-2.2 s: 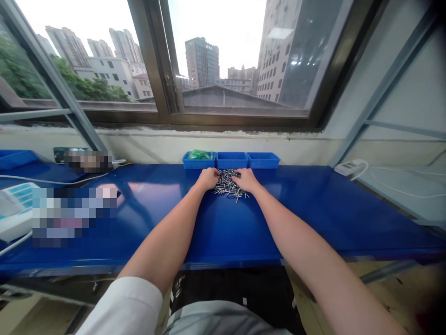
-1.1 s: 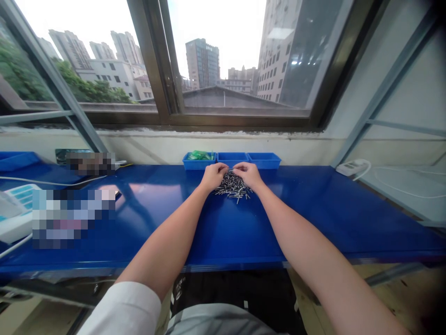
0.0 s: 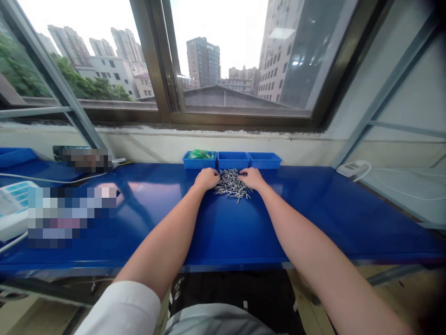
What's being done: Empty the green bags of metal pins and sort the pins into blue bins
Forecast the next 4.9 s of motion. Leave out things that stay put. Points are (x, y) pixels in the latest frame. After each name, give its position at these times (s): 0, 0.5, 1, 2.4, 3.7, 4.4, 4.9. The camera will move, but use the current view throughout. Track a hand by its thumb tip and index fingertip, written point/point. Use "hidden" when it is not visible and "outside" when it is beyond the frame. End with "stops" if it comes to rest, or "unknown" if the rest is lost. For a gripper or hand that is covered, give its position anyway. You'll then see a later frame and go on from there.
left hand: (218, 177)/(219, 178) (220, 178)/(222, 178) (221, 178)/(224, 180) (229, 172)/(230, 172) (225, 175)/(224, 176) (230, 174)/(230, 173) (231, 174)/(231, 175)
right hand: (239, 176)/(239, 174) (236, 177)/(235, 176) (234, 175)/(234, 176) (234, 168)/(234, 169) (239, 177)/(239, 175) (235, 170)/(236, 177) (235, 169)/(235, 171)

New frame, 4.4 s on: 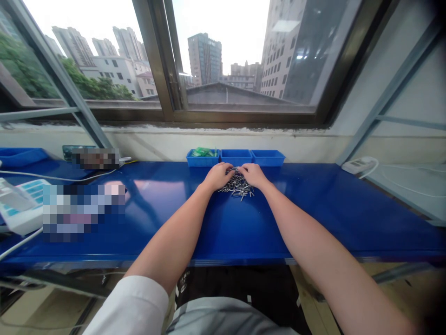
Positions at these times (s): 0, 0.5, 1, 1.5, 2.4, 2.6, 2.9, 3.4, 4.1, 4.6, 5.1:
left hand: (234, 172)/(234, 170) (234, 171)/(234, 172) (227, 173)/(225, 172) (226, 175)/(226, 176) (228, 175)/(227, 178) (227, 173)/(227, 175) (232, 164)/(230, 165) (229, 165)/(229, 169) (221, 167)/(222, 166) (224, 171)/(225, 170) (225, 173)/(226, 172)
right hand: (238, 168)/(239, 175) (239, 167)/(239, 168) (252, 165)/(257, 155) (247, 169)/(257, 154) (241, 176)/(240, 176) (242, 174)/(240, 175) (234, 171)/(234, 172) (237, 167)/(236, 165) (257, 164)/(263, 153) (253, 173)/(256, 174) (256, 186)/(256, 185)

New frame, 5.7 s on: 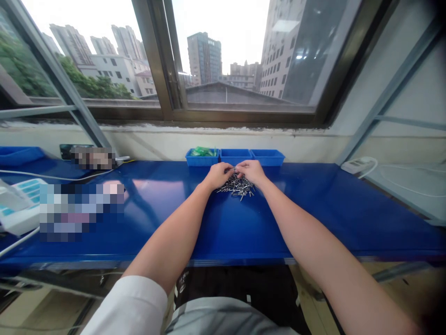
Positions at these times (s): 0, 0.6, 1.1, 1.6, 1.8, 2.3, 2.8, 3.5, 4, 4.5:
metal pin: hidden hidden hidden hidden hidden hidden (232, 167) (254, 156) hidden hidden
left hand: (234, 171)/(234, 171) (232, 170)/(231, 168) (225, 169)/(225, 167) (214, 171)/(217, 167) (218, 173)/(221, 173) (218, 170)/(221, 172) (227, 167)/(228, 170) (222, 167)/(224, 165) (224, 171)/(226, 170) (224, 175)/(227, 176)
right hand: (236, 168)/(236, 169) (240, 166)/(240, 165) (253, 164)/(260, 152) (246, 171)/(245, 166) (243, 174)/(242, 169) (241, 172)/(241, 168) (237, 169)/(236, 170) (254, 162)/(254, 158) (251, 167)/(253, 157) (244, 172)/(245, 166)

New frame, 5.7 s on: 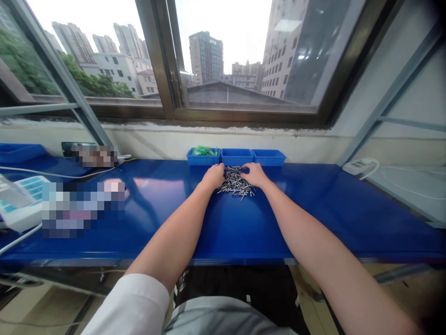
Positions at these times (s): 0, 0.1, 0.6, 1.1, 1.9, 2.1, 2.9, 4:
left hand: (221, 175)/(224, 171) (221, 172)/(224, 169) (234, 166)/(235, 166) (233, 167)/(235, 167) (218, 167)/(220, 166) (217, 168)/(218, 166) (218, 171)/(219, 169) (227, 173)/(228, 174)
right hand: (242, 174)/(241, 168) (241, 173)/(240, 167) (236, 170)/(236, 176) (241, 164)/(239, 164) (251, 164)/(255, 152) (248, 168)/(255, 152) (243, 172)/(246, 161) (236, 176)/(237, 173)

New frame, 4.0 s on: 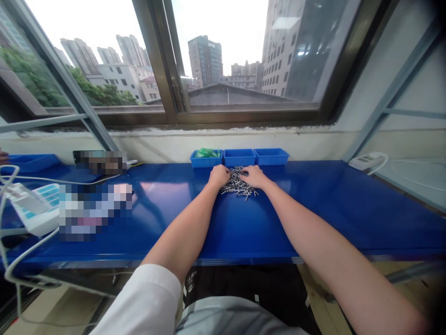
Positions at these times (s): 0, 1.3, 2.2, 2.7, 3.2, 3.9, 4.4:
left hand: (230, 173)/(231, 174) (233, 164)/(235, 167) (224, 167)/(224, 165) (234, 172)/(228, 169) (235, 175)/(230, 173) (236, 171)/(239, 172) (236, 168)/(237, 171)
right hand: (239, 176)/(240, 173) (244, 164)/(243, 165) (255, 166)/(261, 153) (249, 167)/(250, 162) (241, 175)/(242, 177) (238, 167)/(239, 171) (240, 161)/(243, 168)

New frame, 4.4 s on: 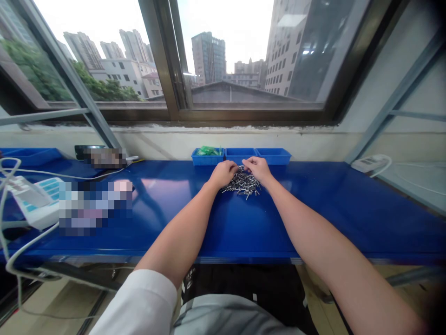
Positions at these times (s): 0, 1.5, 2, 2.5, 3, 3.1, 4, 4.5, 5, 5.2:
right hand: (242, 160)/(245, 167) (245, 176)/(245, 176) (245, 175)/(244, 177) (245, 168)/(243, 170) (243, 166)/(244, 167) (245, 164)/(245, 165) (255, 166)/(263, 151) (241, 175)/(244, 172) (243, 174)/(243, 176) (244, 173)/(244, 175)

